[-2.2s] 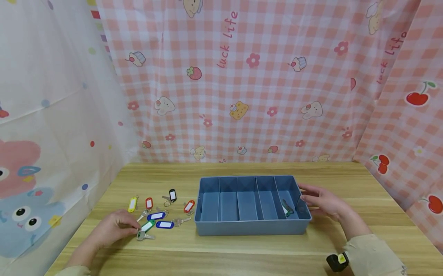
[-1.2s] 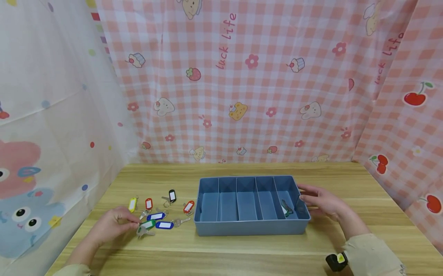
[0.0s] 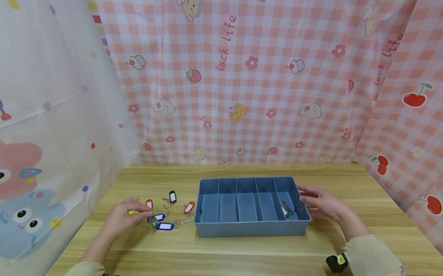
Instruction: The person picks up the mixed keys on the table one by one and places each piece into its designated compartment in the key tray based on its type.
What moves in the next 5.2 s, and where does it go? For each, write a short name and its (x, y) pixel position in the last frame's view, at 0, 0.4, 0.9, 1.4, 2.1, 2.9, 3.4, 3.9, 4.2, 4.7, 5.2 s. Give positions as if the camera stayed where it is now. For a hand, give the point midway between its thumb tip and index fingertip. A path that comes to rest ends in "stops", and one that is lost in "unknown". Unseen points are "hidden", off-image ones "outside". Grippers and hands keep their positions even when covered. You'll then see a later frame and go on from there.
key with green tag: (154, 222) (160, 219) (166, 215) (174, 207) (185, 195) (202, 189) (215, 190) (228, 192) (236, 194) (249, 197) (261, 199)
left hand: (153, 209) (159, 207) (166, 203) (175, 195) (185, 183) (202, 178) (215, 178) (228, 180) (236, 182) (249, 184) (261, 186)

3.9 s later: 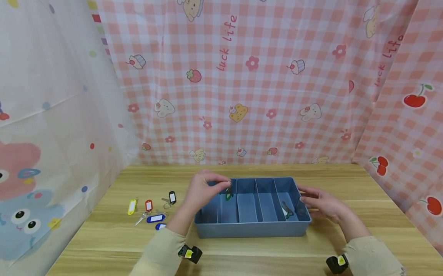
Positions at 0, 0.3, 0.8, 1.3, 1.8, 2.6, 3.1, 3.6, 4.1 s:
key with green tag: (228, 192) (236, 195) (249, 197) (261, 199) (273, 201) (288, 202) (289, 197) (290, 192) (291, 192)
left hand: (229, 180) (237, 182) (249, 184) (262, 187) (274, 189) (287, 188) (289, 185) (289, 178) (289, 179)

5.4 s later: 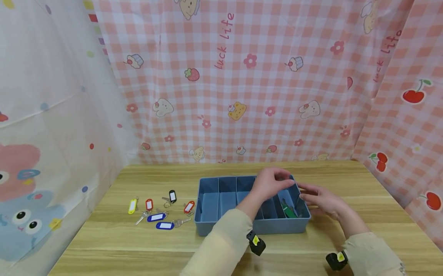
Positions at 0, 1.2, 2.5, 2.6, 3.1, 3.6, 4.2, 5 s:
left hand: (288, 176) (285, 178) (260, 180) (256, 180) (237, 180) (219, 180) (197, 183) (179, 194)

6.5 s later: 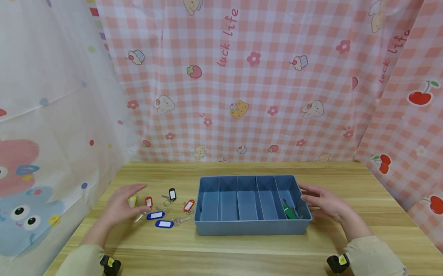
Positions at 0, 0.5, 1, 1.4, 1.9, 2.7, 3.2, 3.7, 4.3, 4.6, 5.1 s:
left hand: (151, 194) (147, 190) (144, 187) (141, 188) (140, 190) (140, 191) (140, 193) (140, 195) (139, 192) (139, 189) (136, 186)

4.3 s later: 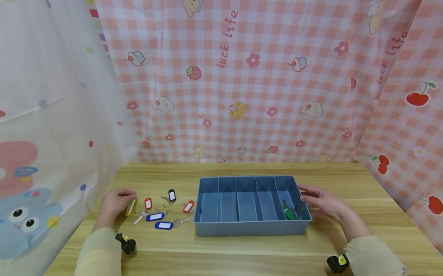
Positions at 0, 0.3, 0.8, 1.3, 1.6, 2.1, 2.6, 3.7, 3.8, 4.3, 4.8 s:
key with yellow tag: (131, 207) (133, 204) (134, 200) (134, 197) (135, 195) (136, 190) (141, 188) (160, 180) (163, 179) (174, 179) (186, 179)
left hand: (139, 193) (138, 190) (136, 187) (135, 184) (136, 181) (138, 178) (141, 176) (159, 168) (161, 168) (174, 168) (185, 167)

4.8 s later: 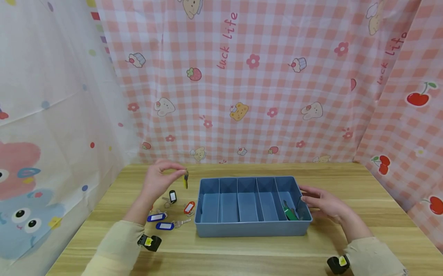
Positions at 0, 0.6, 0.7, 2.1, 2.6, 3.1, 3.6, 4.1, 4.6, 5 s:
key with yellow tag: (186, 179) (203, 180) (206, 180) (251, 186) (262, 188) (267, 191) (270, 192) (270, 193) (268, 195) (269, 208)
left hand: (186, 168) (203, 168) (206, 168) (253, 172) (264, 174) (271, 178) (273, 180) (272, 183) stops

